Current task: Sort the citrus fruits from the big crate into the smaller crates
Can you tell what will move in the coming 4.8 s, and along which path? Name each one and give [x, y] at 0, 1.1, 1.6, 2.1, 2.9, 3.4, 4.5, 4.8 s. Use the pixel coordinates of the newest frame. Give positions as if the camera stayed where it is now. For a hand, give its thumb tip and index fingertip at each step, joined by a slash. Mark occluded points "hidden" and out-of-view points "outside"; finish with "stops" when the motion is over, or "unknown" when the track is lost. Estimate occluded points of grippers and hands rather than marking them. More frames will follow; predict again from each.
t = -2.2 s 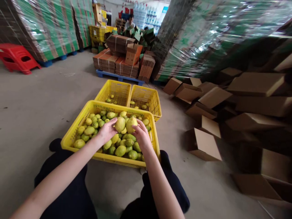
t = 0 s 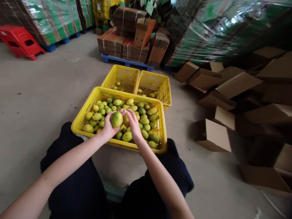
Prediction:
green-yellow lemon: [116, 119] [141, 115] [137, 116] [135, 117] [134, 117] [143, 117] [142, 117] [142, 111]
smooth yellow lemon: [126, 120] [127, 115] [125, 113] [124, 115] [123, 116] [128, 114] [128, 114] [128, 110]
left hand: [116, 112]/[120, 109] [133, 123]/[128, 110] [128, 116]/[127, 108] [124, 113]/[122, 111] [130, 113]/[129, 109] [129, 106]/[132, 109] [128, 105]/[132, 100] [125, 104]/[131, 102]
right hand: [125, 114]/[126, 110] [136, 121]/[141, 109] [132, 119]/[135, 110] [136, 114]/[136, 114] [133, 115]/[132, 114] [146, 110]/[145, 111] [147, 108]/[144, 105] [149, 108]/[144, 105]

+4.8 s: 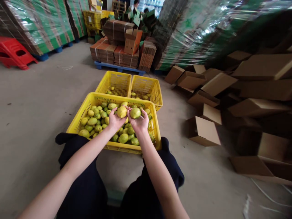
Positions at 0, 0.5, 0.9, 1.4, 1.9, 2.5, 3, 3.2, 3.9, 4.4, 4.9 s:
green-yellow lemon: [135, 113] [138, 111] [142, 109] [139, 109] [140, 110] [139, 113] [140, 114] [138, 114] [138, 116] [137, 114] [132, 121]
smooth yellow lemon: [122, 112] [126, 109] [129, 108] [129, 108] [128, 108] [121, 109] [121, 113] [120, 112] [119, 113] [120, 114] [117, 120]
left hand: [119, 107]/[124, 104] [124, 106]/[125, 102] [134, 114]/[128, 103] [134, 115]/[129, 104] [129, 111]/[125, 101] [119, 104]/[125, 104] [120, 106]/[126, 106] [120, 106]/[125, 104] [118, 104]/[120, 108] [118, 103]/[124, 107] [115, 104]/[119, 114]
right hand: [140, 109]/[136, 107] [142, 107]/[142, 105] [136, 113]/[143, 104] [135, 113]/[140, 105] [136, 112]/[144, 107] [142, 107]/[138, 109] [142, 106]/[141, 108] [140, 106]/[138, 108] [141, 106]/[137, 110] [143, 102]/[134, 108] [139, 109]/[131, 117]

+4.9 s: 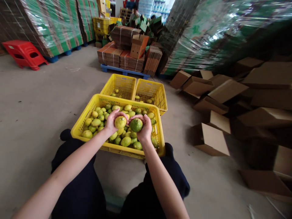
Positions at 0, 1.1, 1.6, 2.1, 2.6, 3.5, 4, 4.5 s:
green-yellow lemon: [136, 125] [137, 120] [138, 122] [138, 121] [146, 121] [160, 137] [124, 172] [145, 101]
smooth yellow lemon: [120, 122] [121, 118] [126, 117] [125, 118] [123, 117] [127, 89] [120, 90] [120, 90]
left hand: [120, 107]/[124, 117] [120, 112]/[126, 109] [124, 111]/[127, 106] [124, 111]/[129, 106] [123, 113]/[129, 110] [113, 100]/[115, 99] [101, 137]/[101, 140] [101, 136]/[101, 139]
right hand: [143, 113]/[135, 121] [141, 113]/[136, 112] [146, 113]/[141, 111] [144, 114]/[141, 111] [151, 116]/[148, 113] [162, 128]/[159, 128] [122, 166]/[120, 165] [153, 101]/[148, 102]

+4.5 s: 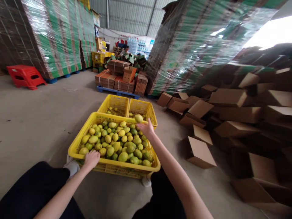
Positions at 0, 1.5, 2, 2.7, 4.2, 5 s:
large ridged yellow-green lemon: hidden [118, 138] [99, 135] [100, 140] [119, 136] [117, 140]
left hand: [97, 154]/[97, 157] [119, 134]/[119, 135] [100, 129]/[104, 128] [99, 133]/[104, 133] [123, 142]/[121, 132] [114, 135]/[120, 133]
right hand: [145, 118]/[141, 118] [142, 141]/[142, 142] [129, 147]/[129, 147] [121, 137]/[125, 137] [127, 140]/[131, 133] [131, 134]/[129, 137]

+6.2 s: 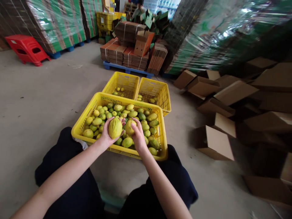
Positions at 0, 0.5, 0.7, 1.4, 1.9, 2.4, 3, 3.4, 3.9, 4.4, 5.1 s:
large ridged yellow-green lemon: [115, 128] [121, 133] [127, 131] [134, 126] [136, 132] [137, 131] [140, 131] [138, 131] [137, 131] [138, 131] [138, 134]
large yellow lemon: [130, 127] [122, 129] [120, 130] [116, 126] [119, 127] [120, 127] [122, 128] [123, 126] [121, 126] [116, 125] [119, 127]
left hand: [116, 117]/[119, 119] [121, 123]/[121, 126] [123, 123]/[124, 123] [115, 121]/[120, 120] [116, 120]/[123, 120] [119, 119]/[126, 121] [120, 119]/[128, 119] [125, 121]/[128, 119] [123, 121]/[125, 119] [116, 117]/[122, 118] [120, 119]/[122, 120]
right hand: [130, 124]/[130, 119] [113, 138]/[121, 127] [119, 133]/[125, 126] [129, 125]/[134, 124] [140, 122]/[137, 124] [142, 122]/[136, 122] [145, 121]/[137, 123] [141, 122]/[137, 123] [138, 121]/[135, 124] [140, 122]/[139, 124] [141, 122]/[138, 124]

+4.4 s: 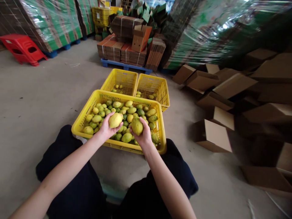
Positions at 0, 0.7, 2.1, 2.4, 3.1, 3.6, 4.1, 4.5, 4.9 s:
large ridged yellow-green lemon: [137, 126] [137, 128] [133, 122] [135, 122] [136, 121] [132, 119] [132, 121] [131, 125] [134, 125]
large yellow lemon: [115, 120] [118, 123] [121, 121] [121, 119] [123, 120] [119, 117] [119, 118] [120, 123] [116, 121]
left hand: [114, 113]/[120, 114] [119, 115]/[121, 116] [123, 117]/[124, 117] [128, 124]/[120, 113] [124, 128]/[121, 115] [119, 125]/[120, 109] [123, 122]/[122, 113] [120, 113]/[122, 115] [116, 112]/[122, 113]
right hand: [138, 117]/[137, 119] [139, 117]/[137, 119] [131, 119]/[131, 120] [129, 125]/[137, 117] [134, 127]/[138, 113] [129, 129]/[135, 115] [126, 129]/[133, 116] [132, 119]/[133, 119] [137, 116]/[132, 115]

